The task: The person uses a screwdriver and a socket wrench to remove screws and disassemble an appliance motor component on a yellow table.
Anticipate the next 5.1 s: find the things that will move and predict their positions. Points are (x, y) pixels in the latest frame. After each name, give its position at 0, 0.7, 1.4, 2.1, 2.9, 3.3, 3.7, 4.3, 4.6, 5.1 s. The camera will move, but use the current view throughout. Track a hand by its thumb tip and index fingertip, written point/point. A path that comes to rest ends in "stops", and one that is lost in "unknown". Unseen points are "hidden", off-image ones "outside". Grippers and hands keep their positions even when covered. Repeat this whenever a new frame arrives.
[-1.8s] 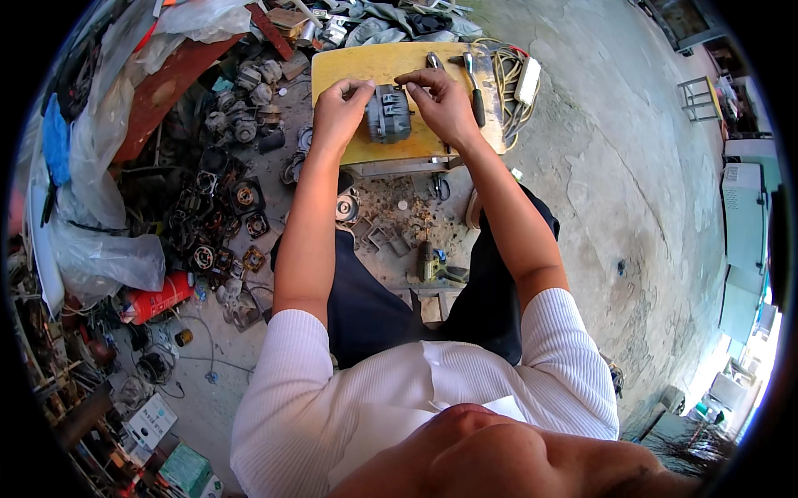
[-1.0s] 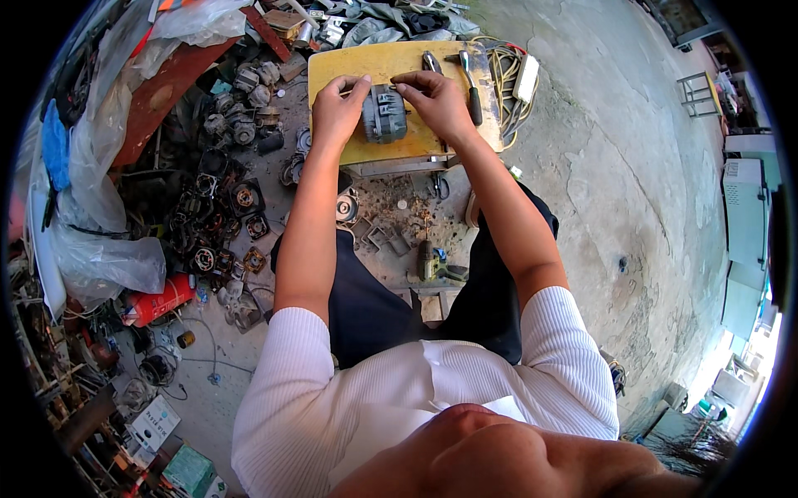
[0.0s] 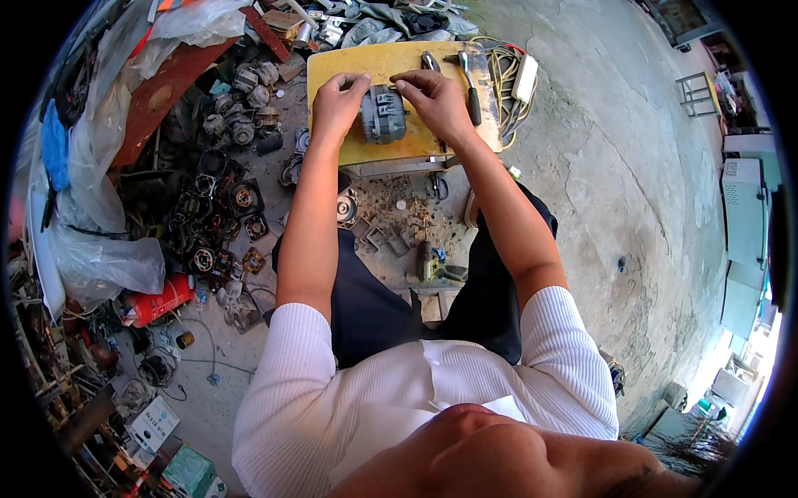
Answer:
left hand: (366, 75)/(362, 83) (369, 74)/(363, 80) (360, 88)/(359, 89) (369, 80)/(368, 73) (383, 83)/(379, 77) (387, 84)/(379, 76) (388, 84)/(384, 79) stops

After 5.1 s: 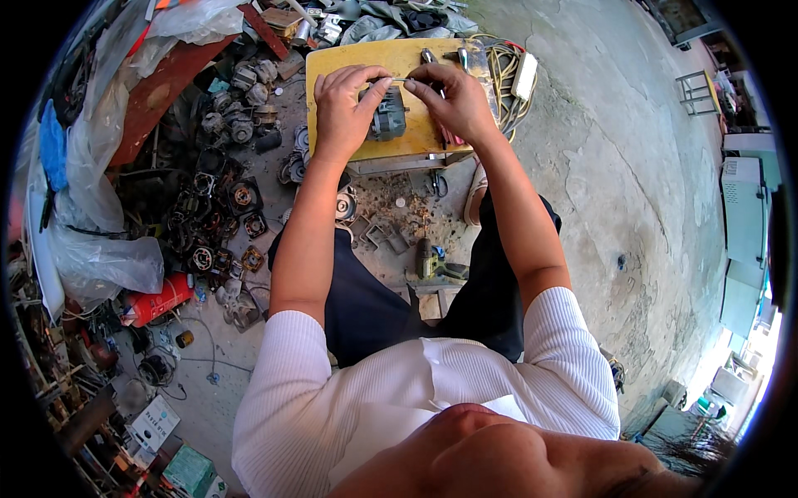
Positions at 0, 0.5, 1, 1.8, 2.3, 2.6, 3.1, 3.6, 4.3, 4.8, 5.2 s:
grey metal electric motor: (385, 113) (385, 113) (383, 110) (369, 109) (358, 93) (358, 90) (358, 88) (357, 97) stops
red-handled screwdriver: (445, 104) (445, 104) (445, 104) (445, 104) (442, 94) (437, 94) (442, 69) (441, 70) (425, 71) stops
left hand: (389, 82)/(384, 76) (371, 78)/(366, 74) (383, 140)/(365, 86) (377, 122)/(349, 88) (354, 83)/(341, 80) (372, 96)/(328, 69) (380, 106)/(335, 67) (380, 117)/(335, 77) stops
right hand: (407, 84)/(412, 80) (422, 72)/(428, 71) (472, 92)/(478, 88) (460, 84)/(481, 78) (434, 103)/(452, 97) (434, 104)/(447, 95) (472, 64)/(468, 64) (477, 59)/(474, 66) (473, 58)/(452, 76) (478, 57)/(466, 57) (482, 60)/(472, 55)

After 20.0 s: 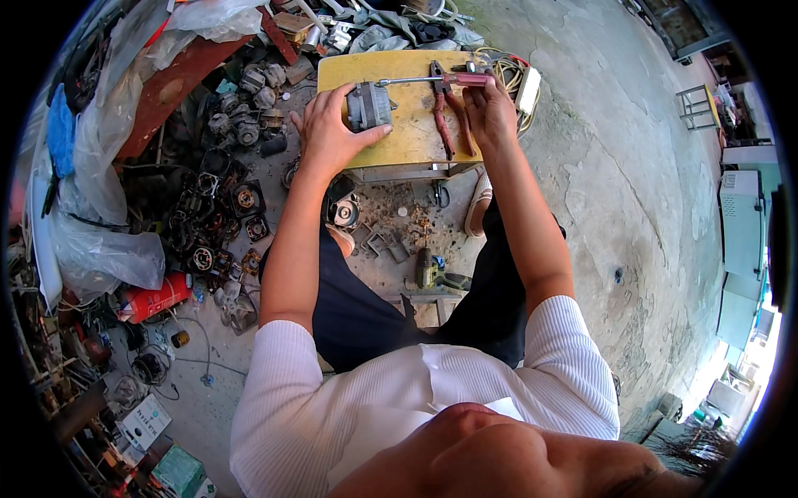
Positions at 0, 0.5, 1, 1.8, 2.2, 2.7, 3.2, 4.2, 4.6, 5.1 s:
grey metal electric motor: (369, 107) (363, 110) (364, 109) (363, 109) (364, 109) (365, 108) (367, 108) (366, 108) (366, 109) (383, 116)
red-handled screwdriver: (436, 78) (429, 79) (433, 79) (431, 78) (432, 78) (433, 80) (436, 79) (438, 86) (437, 96) (438, 83)
left hand: (381, 131)/(347, 87) (379, 132)/(344, 88) (380, 132)/(345, 88) (380, 133)/(346, 87) (380, 132)/(344, 88) (381, 132)/(347, 87) (382, 131)/(346, 87) (381, 131)/(345, 83) (381, 135)/(347, 84) (397, 142)/(369, 90)
right hand: (483, 76)/(483, 67) (477, 75)/(479, 66) (476, 74)/(479, 67) (482, 73)/(481, 64) (481, 74)/(480, 66) (481, 73)/(482, 68) (482, 73)/(485, 65) (458, 97)/(468, 85) (438, 112)/(457, 112) (423, 93)/(422, 85)

